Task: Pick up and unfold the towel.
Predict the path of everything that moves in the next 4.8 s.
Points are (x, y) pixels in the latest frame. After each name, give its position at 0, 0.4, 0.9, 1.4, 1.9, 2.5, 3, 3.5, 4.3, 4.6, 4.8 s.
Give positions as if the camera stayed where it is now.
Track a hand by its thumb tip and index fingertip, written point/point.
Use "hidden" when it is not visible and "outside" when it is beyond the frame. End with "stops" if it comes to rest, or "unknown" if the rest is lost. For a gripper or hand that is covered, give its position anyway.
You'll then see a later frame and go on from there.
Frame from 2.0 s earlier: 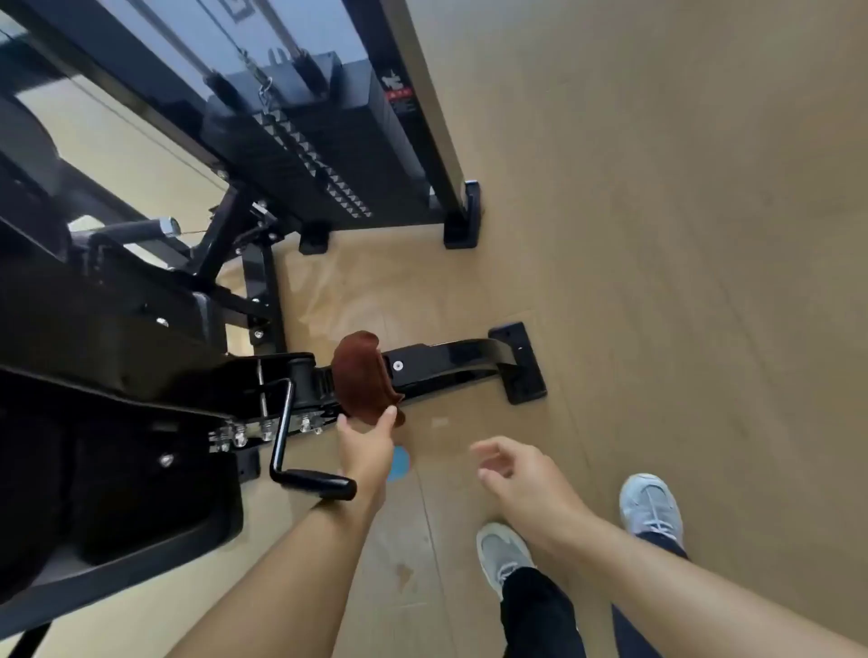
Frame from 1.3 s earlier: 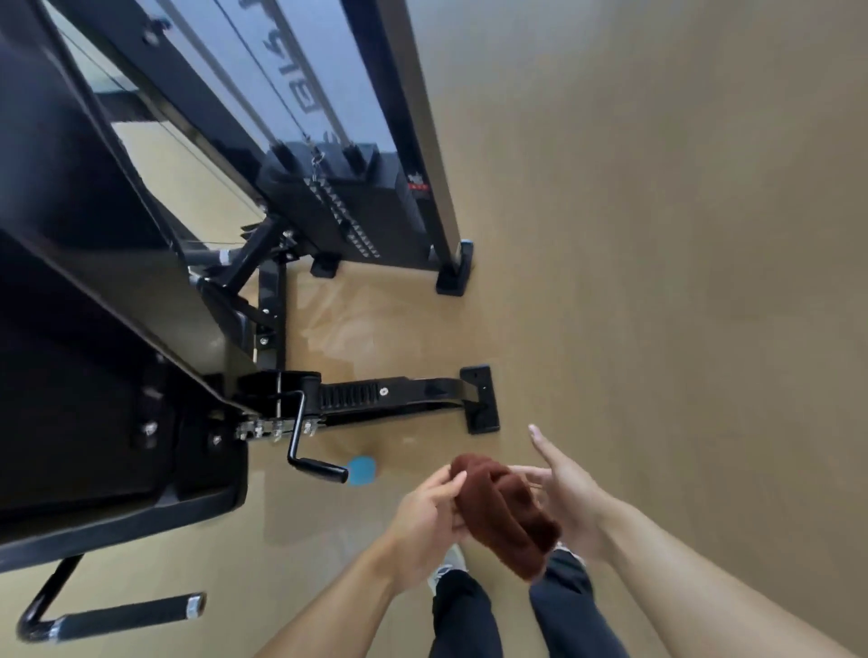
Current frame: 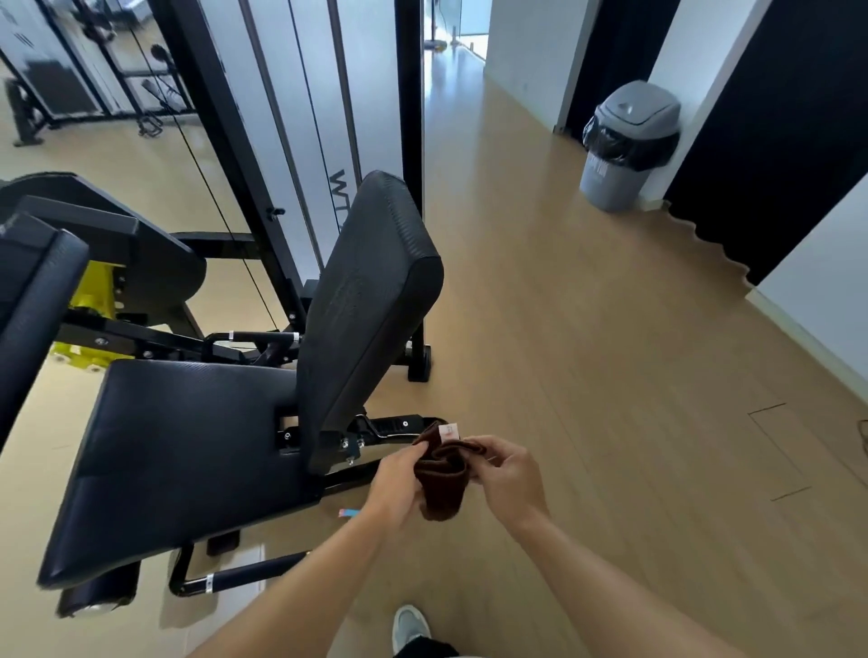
brown towel: (442, 475) (393, 586) outside (163, 596) (274, 497) (268, 450) (249, 435) (248, 406) (243, 401) (228, 413) (239, 394)
left hand: (424, 447)/(443, 451) (336, 522)/(354, 517) (204, 636)/outside (180, 514)/(194, 537) (249, 435)/(271, 447) (268, 390)/(289, 402) (256, 382)/(275, 395) (220, 442)/(214, 438) (204, 381)/(190, 393) (210, 369)/(222, 376) (184, 379)/(160, 384)
right hand: (460, 452)/(457, 447) (397, 566)/(392, 554) outside/(203, 630) (183, 557)/(188, 547) (250, 442)/(248, 435) (272, 401)/(276, 387) (260, 394)/(268, 391) (290, 340)/(297, 344) (309, 331)/(315, 339) (267, 356)/(271, 366) (316, 336)/(322, 343)

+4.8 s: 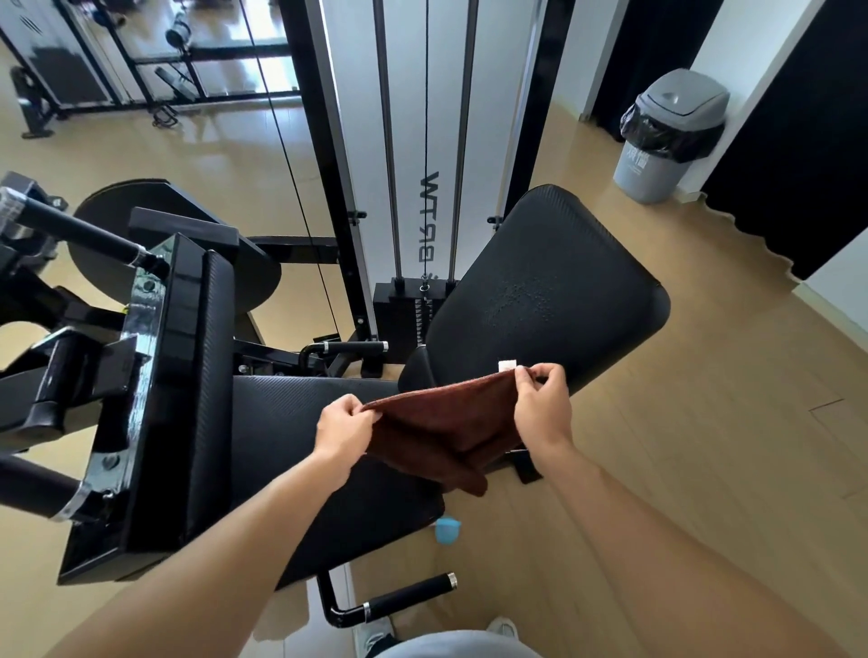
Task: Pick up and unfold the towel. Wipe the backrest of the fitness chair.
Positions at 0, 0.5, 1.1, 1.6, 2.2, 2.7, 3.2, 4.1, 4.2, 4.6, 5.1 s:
brown towel: (445, 429) (463, 433) (444, 421) (459, 404) (461, 421) (511, 400) (489, 296) (448, 335) (440, 378) (424, 355) (427, 433)
left hand: (374, 411)/(360, 420) (413, 415)/(422, 433) (404, 368)/(431, 386) (454, 368)/(462, 370) (444, 349)/(457, 362) (479, 431)/(520, 409) (462, 307)/(493, 311) (398, 389)/(406, 384) (392, 400)/(399, 399) (373, 397)/(379, 395) (375, 433)/(381, 427)
right hand: (525, 366)/(527, 374) (528, 347)/(532, 354) (455, 383)/(456, 371) (496, 336)/(486, 335) (469, 467)/(457, 445) (516, 366)/(485, 383) (489, 281)/(472, 306) (418, 348)/(425, 310) (420, 406)/(415, 363) (403, 367)/(403, 346) (416, 451)/(405, 436)

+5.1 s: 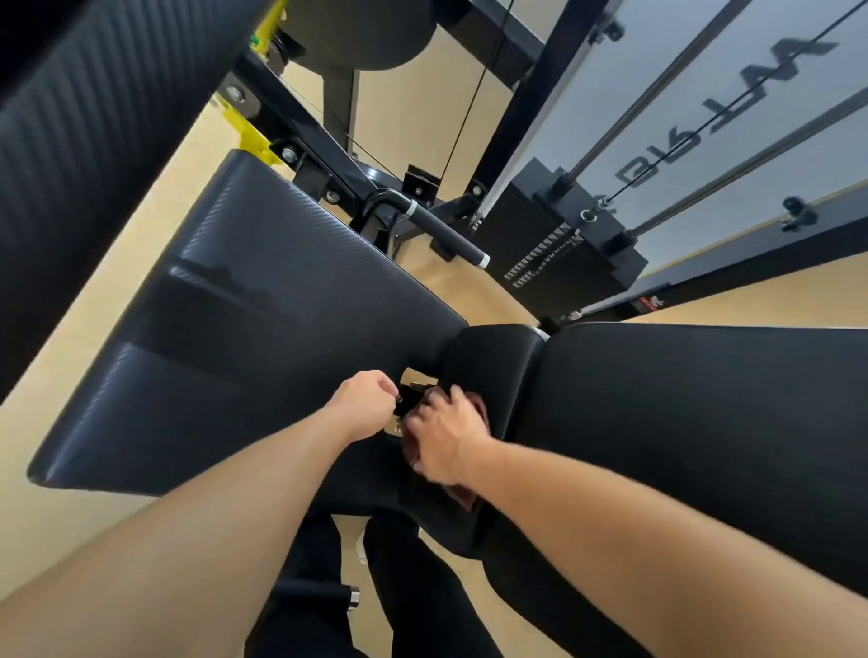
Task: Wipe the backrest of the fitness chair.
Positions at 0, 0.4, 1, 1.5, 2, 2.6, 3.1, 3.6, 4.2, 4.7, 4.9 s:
brown towel: (448, 437) (485, 362) (476, 417) (484, 416) (493, 365) (486, 431) (460, 512) (462, 582) outside outside outside
left hand: (384, 397)/(398, 392) (368, 426)/(384, 421) (388, 422)/(406, 414) (388, 436)/(402, 432) (380, 447)/(399, 436) (386, 467)/(404, 455) (404, 498)/(424, 461) (501, 547)/(483, 530) outside outside/(781, 646) (655, 508)/(674, 507)
right hand: (418, 452)/(420, 412) (441, 375)/(464, 371) (462, 430)/(472, 384) (454, 433)/(485, 392) (482, 373)/(524, 332) (465, 467)/(477, 410) (438, 568)/(441, 490) (430, 652)/(473, 572) outside outside (775, 643)/(829, 560)

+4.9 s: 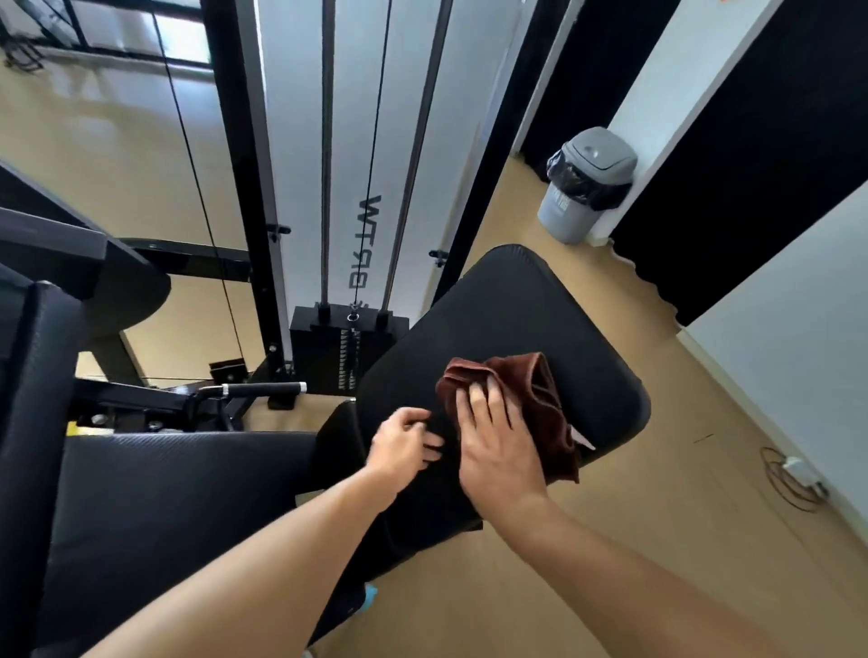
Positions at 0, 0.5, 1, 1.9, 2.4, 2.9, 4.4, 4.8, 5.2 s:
brown towel: (515, 410) (490, 312) (503, 275) (499, 268) (384, 445) (355, 391) (571, 441) (610, 375) (556, 289)
left hand: (419, 427)/(430, 420) (365, 389)/(374, 388) (356, 357)/(369, 354) (374, 411)/(388, 411) (287, 471)/(306, 459) (277, 461)/(294, 449) (485, 455)/(512, 443) (570, 396)/(550, 375) (502, 317)/(466, 308)
right hand: (465, 432)/(468, 390) (441, 333)/(446, 293) (463, 291)/(468, 254) (455, 281)/(469, 256) (363, 473)/(352, 454) (318, 393)/(333, 396) (581, 488)/(557, 440) (617, 347)/(611, 317) (562, 270)/(553, 265)

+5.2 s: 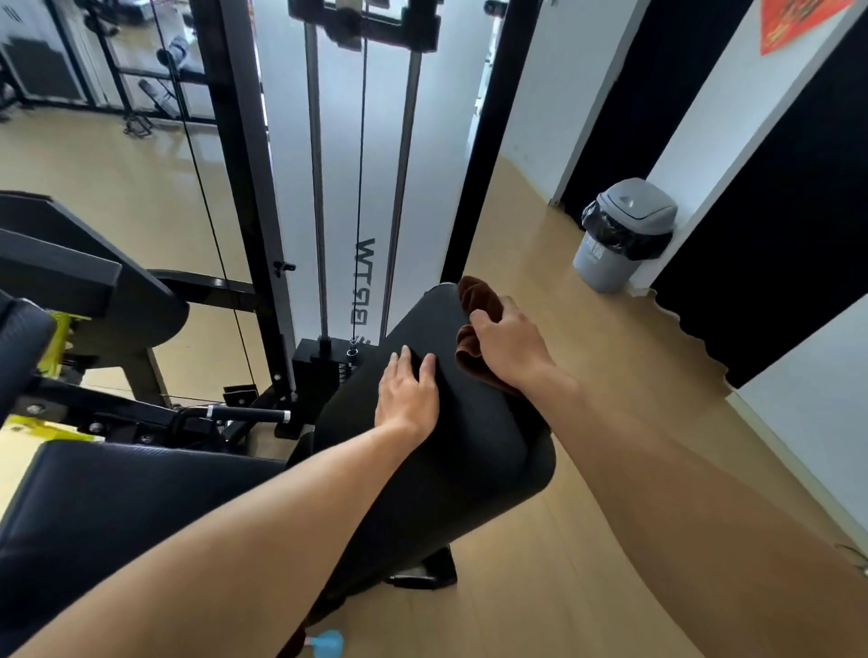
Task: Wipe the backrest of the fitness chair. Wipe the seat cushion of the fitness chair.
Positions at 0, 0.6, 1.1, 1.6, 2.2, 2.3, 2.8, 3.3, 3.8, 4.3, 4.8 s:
brown towel: (480, 330) (450, 300) (431, 353) (429, 393) (484, 501) (494, 491) (503, 472) (367, 563) (288, 631) (362, 609) (550, 517)
left hand: (427, 354)/(404, 344) (390, 343)/(379, 341) (371, 442)/(360, 434) (352, 539)/(342, 534) (365, 610)/(360, 599) (378, 624)/(372, 608) (444, 594)/(434, 580) outside outside outside (394, 529)/(393, 515)
right hand: (478, 309)/(484, 306) (425, 281)/(418, 293) (411, 363)/(404, 376) (405, 409)/(395, 410) (484, 583)/(475, 592) (507, 570)/(494, 571) (525, 546)/(491, 557) (388, 596)/(363, 622) (316, 639)/outside (374, 616)/(380, 602) (549, 516)/(539, 503)

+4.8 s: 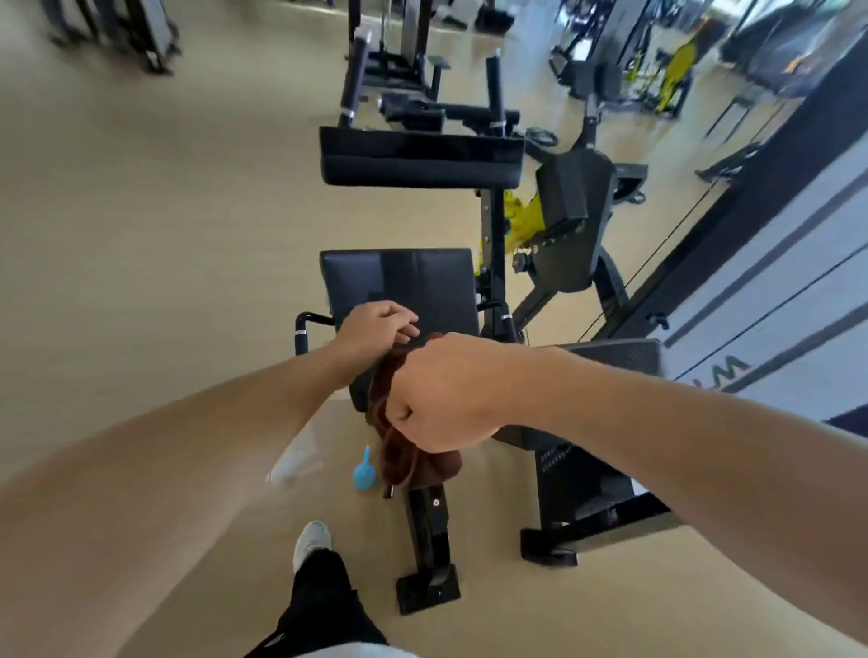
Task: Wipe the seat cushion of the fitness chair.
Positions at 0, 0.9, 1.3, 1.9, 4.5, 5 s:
brown towel: (410, 427) (571, 374) (592, 412) (548, 424) hidden hidden
left hand: (404, 313)/(415, 322) (567, 324)/(571, 337) (617, 381)/(587, 356) (470, 326)/(471, 342) (463, 363)/(461, 369) (408, 370)/(400, 377)
right hand: (408, 416)/(423, 423) (568, 367)/(581, 324) (676, 398)/(654, 398) (494, 405)/(478, 341) unknown

